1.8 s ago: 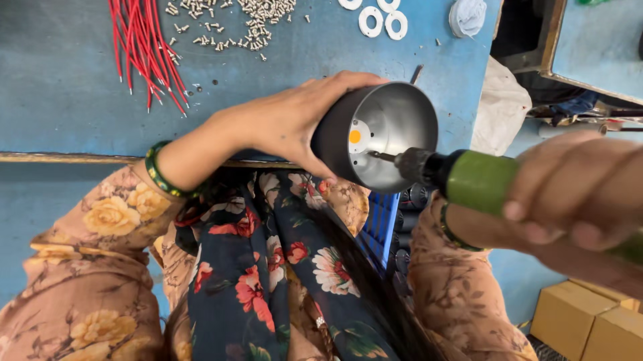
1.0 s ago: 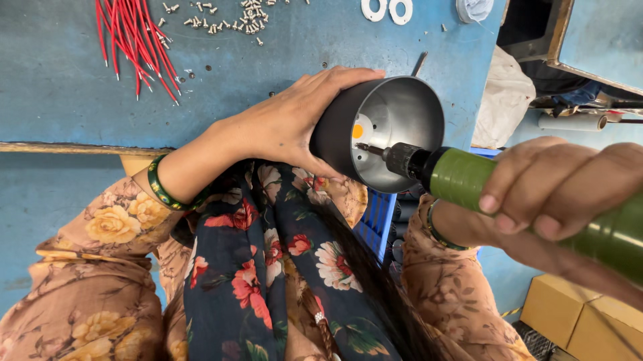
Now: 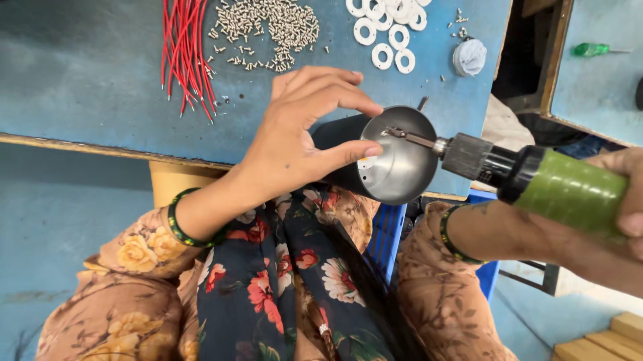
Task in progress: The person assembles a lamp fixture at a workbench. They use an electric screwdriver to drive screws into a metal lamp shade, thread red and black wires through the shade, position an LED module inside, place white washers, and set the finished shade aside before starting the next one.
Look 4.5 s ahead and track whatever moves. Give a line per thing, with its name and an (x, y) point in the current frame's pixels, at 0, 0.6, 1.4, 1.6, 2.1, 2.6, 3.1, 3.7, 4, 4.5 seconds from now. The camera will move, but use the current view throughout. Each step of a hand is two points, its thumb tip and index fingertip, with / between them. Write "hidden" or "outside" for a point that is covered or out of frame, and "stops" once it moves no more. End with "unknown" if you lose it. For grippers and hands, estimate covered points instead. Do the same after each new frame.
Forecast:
black metal lamp shade: (382, 155) (375, 155) (375, 155) (375, 155) (385, 163) (389, 165) (397, 176) (394, 181) (396, 173) (392, 170)
green electric screwdriver: (558, 187) (546, 177) (531, 178) (534, 190) (498, 234) (498, 233) (504, 233) (498, 255) (497, 235) (509, 187)
left hand: (378, 154)/(372, 110) (361, 130)/(366, 120) (360, 145)/(379, 95) (359, 189)/(371, 88) (351, 215)/(378, 126) (357, 220)/(386, 131) (372, 227)/(402, 143) (372, 236)/(406, 151) (371, 219)/(392, 145) (368, 215)/(386, 138)
right hand: (553, 188)/(630, 251) (548, 189)/outside outside/(619, 229) outside/(630, 245) outside/(575, 264) outside/(620, 248) (570, 265)/(547, 263) (532, 279)/(524, 287) (578, 281)/(564, 261) outside/(567, 196)

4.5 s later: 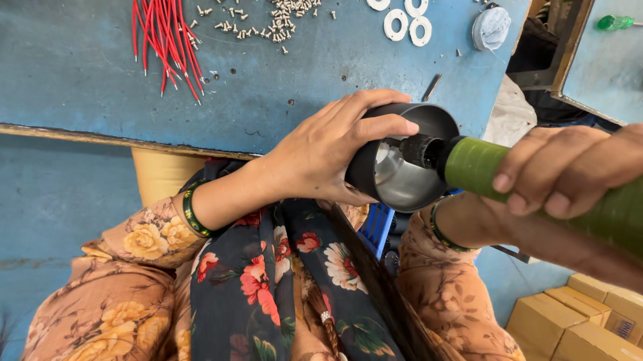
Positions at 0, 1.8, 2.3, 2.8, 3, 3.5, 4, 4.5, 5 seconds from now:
black metal lamp shade: (402, 157) (397, 160) (409, 165) (422, 170) (423, 171) outside outside outside hidden
green electric screwdriver: (517, 175) (510, 184) (587, 174) outside outside stops
left hand: (371, 199)/(401, 125) (375, 197)/(405, 121) (369, 198)/(397, 113) (361, 191)/(387, 112) (356, 190)/(380, 114) outside outside outside outside
right hand: outside/(583, 197) (616, 236)/(577, 166) unknown

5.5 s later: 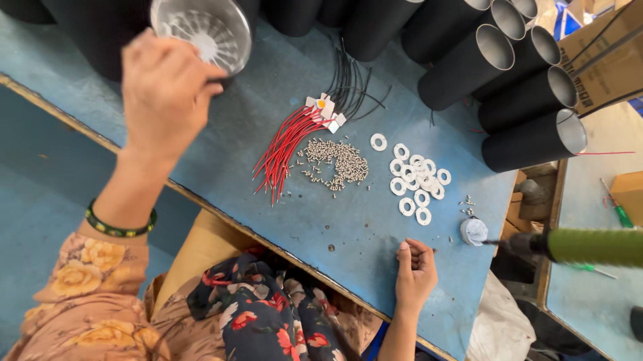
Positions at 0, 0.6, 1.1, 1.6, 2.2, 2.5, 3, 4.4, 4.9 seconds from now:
black metal lamp shade: (191, 40) (383, 226) (425, 274) (405, 258) (391, 246) (392, 244) (398, 244) stops
LED module with red and black wires: hidden hidden hidden hidden hidden hidden (321, 99) (339, 274) (350, 293)
left hand: (216, 90)/(208, 72) (330, 211)/(344, 206) (347, 230)/(350, 187) (339, 205)/(347, 190) (343, 122)/(337, 105) (333, 115)/(328, 109) (338, 99)/(336, 96) (323, 273)/(333, 269) (340, 294)/(343, 286)
right hand: (405, 246)/(408, 244) (376, 256)/(471, 241) (403, 296)/(512, 297) (376, 279)/(473, 275) (361, 263)/(442, 259) (356, 265)/(441, 258) (445, 284)/(448, 261) (416, 240)/(418, 230) (410, 224)/(428, 215)

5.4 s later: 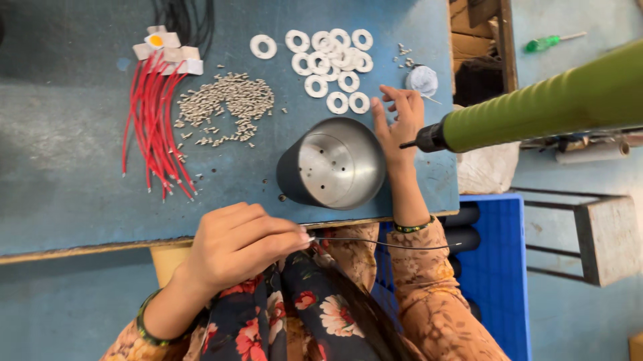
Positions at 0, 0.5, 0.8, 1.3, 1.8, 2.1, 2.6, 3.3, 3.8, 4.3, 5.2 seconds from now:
LED module with red and black wires: (308, 240) (325, 233) (342, 233) (355, 235) (355, 236) (356, 236) (346, 235) (342, 235) (346, 236) (351, 227) (257, 214)
small paste applicator stick: (430, 98) (430, 98) (429, 98) (427, 97) (423, 94) (420, 92) (424, 92) (428, 91) (438, 92) (392, 130) (282, 223)
left hand: (302, 244)/(297, 238) (324, 242)/(322, 228) (334, 240)/(339, 229) (348, 236)/(354, 230) (348, 238)/(354, 230) (349, 239)/(354, 231) (340, 239)/(345, 232) (336, 239)/(342, 231) (338, 238)/(345, 227) (344, 232)/(345, 223) (242, 214)/(249, 207)
right hand: (373, 103)/(382, 89) (432, 105)/(447, 97) (436, 102)/(437, 99) (435, 98)/(436, 96) (432, 97)/(437, 92) (419, 87)/(421, 87) (427, 84)/(427, 77) (442, 85)/(439, 80) (458, 79)/(448, 81) (458, 111)/(458, 103) (308, 224)/(306, 219)

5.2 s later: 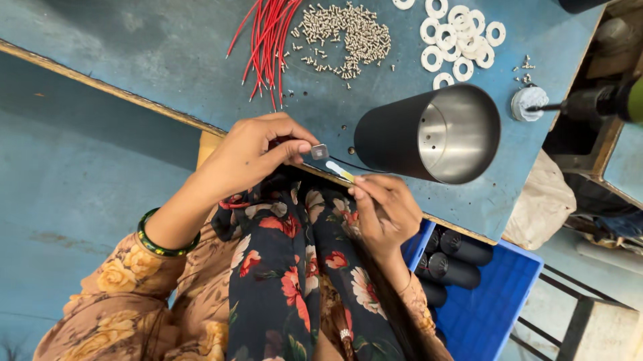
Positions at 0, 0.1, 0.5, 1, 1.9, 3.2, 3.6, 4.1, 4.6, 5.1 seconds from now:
LED module with red and black wires: (320, 152) (322, 157) (332, 165) (331, 162) (337, 166) (336, 160) (335, 164) (314, 157) (305, 157) (340, 181)
small paste applicator stick: (341, 171) (341, 170) (344, 173) (342, 172) (349, 174) (357, 176) (392, 195) (527, 168) (516, 115) (519, 118)
left hand: (307, 145)/(314, 143) (310, 150)/(317, 149) (319, 157)/(325, 155) (319, 154)/(326, 151) (323, 158)/(333, 154) (322, 154)/(331, 149) (319, 156)/(329, 153) (297, 151)/(307, 145) (289, 150)/(299, 143) (324, 173)/(337, 167)
right hand: (359, 185)/(361, 179) (358, 183)/(359, 177) (362, 182)/(361, 175) (358, 185)/(358, 177) (361, 185)/(363, 178) (372, 190)/(373, 187) (414, 205)/(417, 202) (531, 186)/(535, 181) (515, 122)/(520, 119) (431, 194)/(435, 192)

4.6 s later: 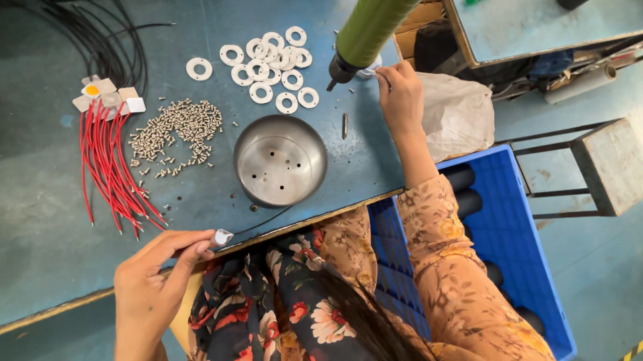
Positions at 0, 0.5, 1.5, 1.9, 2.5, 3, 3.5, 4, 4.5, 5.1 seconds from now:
LED module with red and black wires: (222, 238) (260, 236) (268, 236) (240, 245) (231, 238) (222, 229) (338, 175) (348, 180) (347, 167) (324, 162)
left hand: (204, 244)/(208, 231) (242, 240)/(248, 228) (238, 246)/(238, 237) (209, 248)/(209, 243) unknown
right hand: (378, 73)/(379, 69) (338, 188)/(339, 185) (288, 233)/(291, 227) (258, 253)/(266, 244) (227, 278)/(222, 263) (293, 191)/(291, 187) (348, 139)/(349, 133) (340, 144)/(347, 139) (322, 137)/(330, 131) (309, 137)/(307, 131)

